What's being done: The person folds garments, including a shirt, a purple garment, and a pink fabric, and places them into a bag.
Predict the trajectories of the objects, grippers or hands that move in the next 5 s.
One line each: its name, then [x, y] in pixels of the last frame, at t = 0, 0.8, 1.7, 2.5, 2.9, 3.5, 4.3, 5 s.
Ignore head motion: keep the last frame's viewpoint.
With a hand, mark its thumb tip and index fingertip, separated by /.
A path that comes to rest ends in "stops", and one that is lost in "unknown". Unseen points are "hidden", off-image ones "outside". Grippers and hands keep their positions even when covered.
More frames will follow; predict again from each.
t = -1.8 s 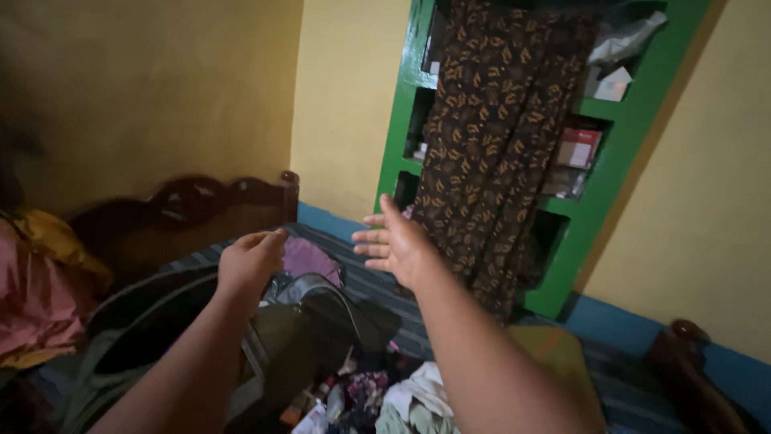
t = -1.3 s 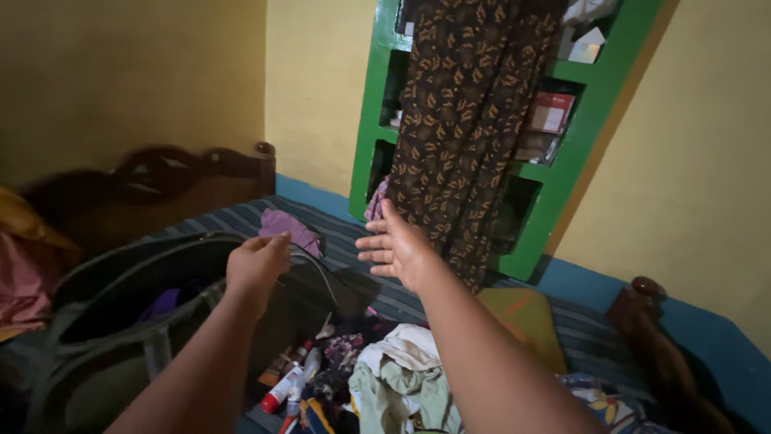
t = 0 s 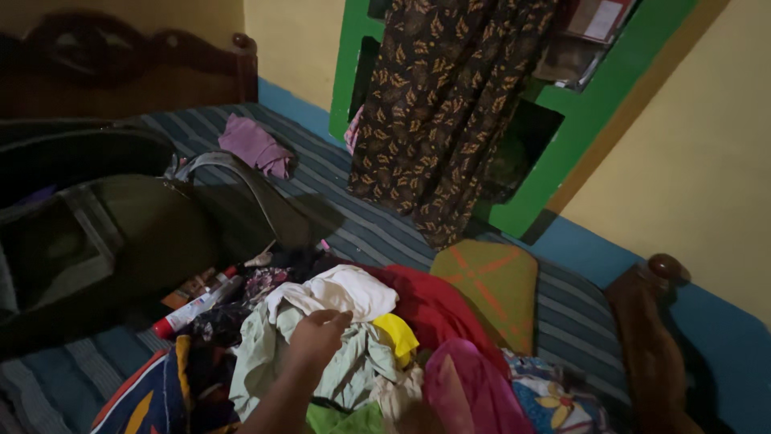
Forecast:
pink and cream sheer scarf: [455, 388] [294, 189] [163, 112] [96, 119] [51, 155] [30, 194] [41, 145] outside
left hand: [348, 315]/[340, 318] [175, 8]/[183, 9] outside outside outside outside outside outside
right hand: [401, 348]/[403, 354] [257, 76]/[261, 51] outside outside [33, 49]/[32, 26] outside [48, 10]/[46, 10] outside

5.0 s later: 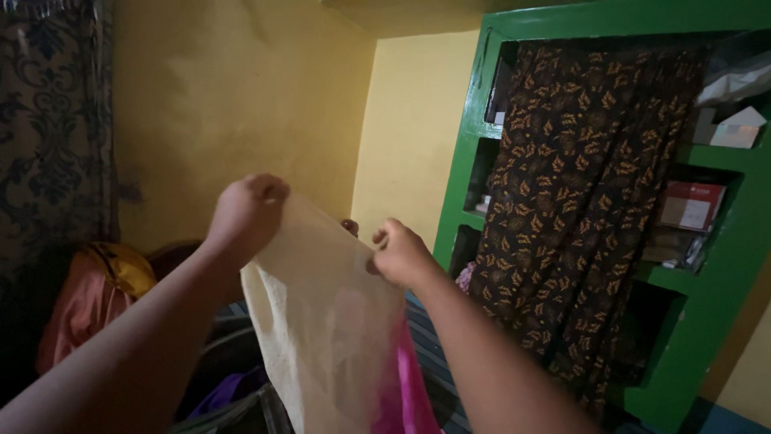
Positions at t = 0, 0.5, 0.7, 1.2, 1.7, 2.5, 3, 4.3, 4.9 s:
pink and cream sheer scarf: [340, 332] [364, 341] [388, 334] [398, 333] [393, 332] [390, 328] [368, 296] [401, 324] [363, 294]
left hand: [285, 191]/[290, 188] [281, 207]/[291, 201] [378, 237]/[367, 248] [350, 200]/[353, 201] [385, 249]/[374, 243] [367, 240]/[350, 217] [228, 160]/[220, 161] [398, 225]/[376, 205] [231, 177]/[229, 183]
right hand: [372, 265]/[378, 241] [401, 239]/[394, 245] [403, 218]/[401, 221] [428, 255]/[422, 250] [425, 260]/[415, 253] [430, 232]/[420, 224] [463, 198]/[461, 184] [424, 215]/[418, 205] [506, 189]/[499, 185]

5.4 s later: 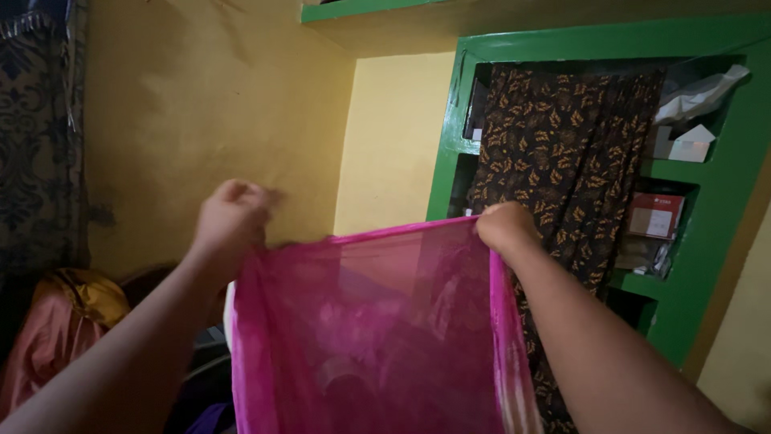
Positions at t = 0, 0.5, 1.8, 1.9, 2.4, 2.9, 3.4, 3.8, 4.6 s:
pink and cream sheer scarf: [376, 338] [404, 338] [388, 354] [395, 353] [374, 358] [361, 385] [368, 422] [369, 420] [368, 411]
left hand: [264, 192]/[269, 191] [316, 214]/[328, 207] [365, 263]/[358, 252] [354, 252]/[345, 238] [346, 266]/[342, 267] [308, 263]/[318, 252] [365, 328]/[341, 325] [359, 330]/[348, 332] [331, 330]/[334, 321]
right hand: [484, 224]/[477, 218] [460, 244]/[451, 241] [413, 271]/[412, 266] [414, 267]/[412, 262] [446, 264]/[441, 260] [402, 296]/[394, 284] [418, 300]/[411, 290] [405, 314]/[404, 309] [395, 318]/[397, 315]

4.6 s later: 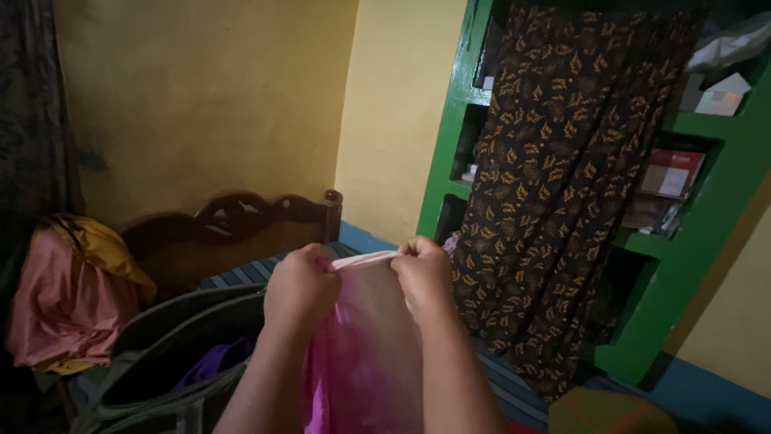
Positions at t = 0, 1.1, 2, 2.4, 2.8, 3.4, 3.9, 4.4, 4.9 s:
pink and cream sheer scarf: [365, 350] [354, 291] [351, 274] [350, 281] [353, 299] [343, 293] [385, 293] [420, 256] [410, 251]
left hand: [327, 272]/[330, 263] [312, 186]/[299, 170] [318, 143]/[319, 139] [284, 129]/[294, 125] [331, 217]/[338, 213] [359, 194]/[361, 191] [354, 253]/[362, 232] [305, 286]/[307, 288] [357, 286]/[361, 285]
right hand: [393, 261]/[395, 258] [398, 185]/[382, 180] [386, 198]/[386, 196] [433, 212]/[431, 207] [445, 229]/[444, 225] [351, 229]/[340, 222] [389, 225]/[380, 218] [455, 126]/[452, 134] [419, 120]/[416, 117]

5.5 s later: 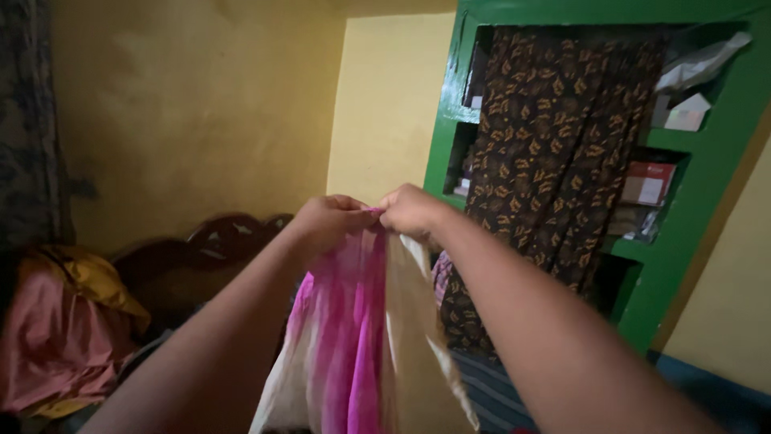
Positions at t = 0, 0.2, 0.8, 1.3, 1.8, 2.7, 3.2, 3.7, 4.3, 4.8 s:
pink and cream sheer scarf: [364, 332] [362, 328] [386, 377] [353, 381] [346, 373] [398, 348] [407, 330] [425, 331] [373, 289] [371, 279]
left hand: [379, 211]/[373, 221] [324, 241]/[318, 242] [306, 304]/[323, 333] [314, 264]/[352, 266] [304, 243]/[308, 245] [349, 300]/[350, 310] [411, 308]/[402, 303] [413, 302]/[411, 291] [318, 232]/[306, 238] [352, 222]/[342, 234]
right hand: [376, 229]/[367, 226] [383, 199]/[379, 195] [399, 241]/[387, 224] [375, 288]/[358, 267] [385, 295]/[373, 289] [421, 225]/[410, 222] [415, 207]/[407, 207] [432, 193]/[422, 191] [484, 113]/[477, 108] [505, 109]/[502, 118]

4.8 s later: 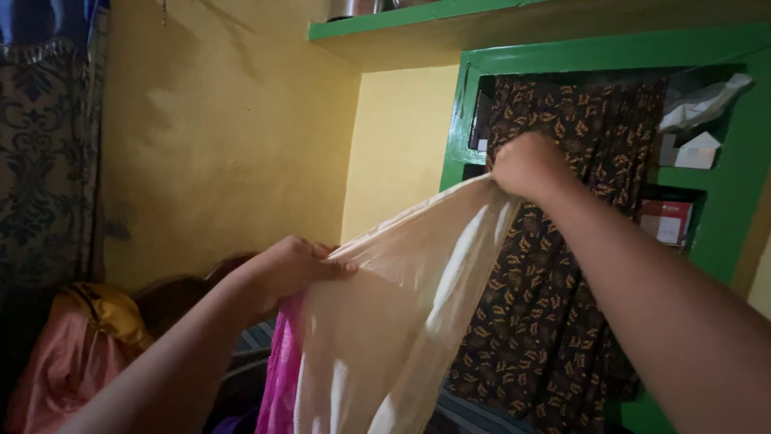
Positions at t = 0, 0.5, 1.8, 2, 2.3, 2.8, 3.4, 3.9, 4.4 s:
pink and cream sheer scarf: [376, 323] [396, 326] [410, 345] [439, 322] [445, 327] [458, 326] stops
left hand: [357, 268]/[349, 279] [344, 249]/[346, 274] [377, 298]/[368, 304] [453, 380]/[439, 386] [470, 377]/[455, 351] [458, 413]/[442, 394] [477, 418]/[471, 419] [437, 396]/[400, 359] [443, 403]/[423, 374]
right hand: [505, 162]/[504, 170] [508, 194]/[505, 194] [487, 227]/[485, 228] [470, 219]/[459, 217] [464, 222]/[451, 221] [486, 227]/[472, 221] [497, 219]/[483, 213] stops

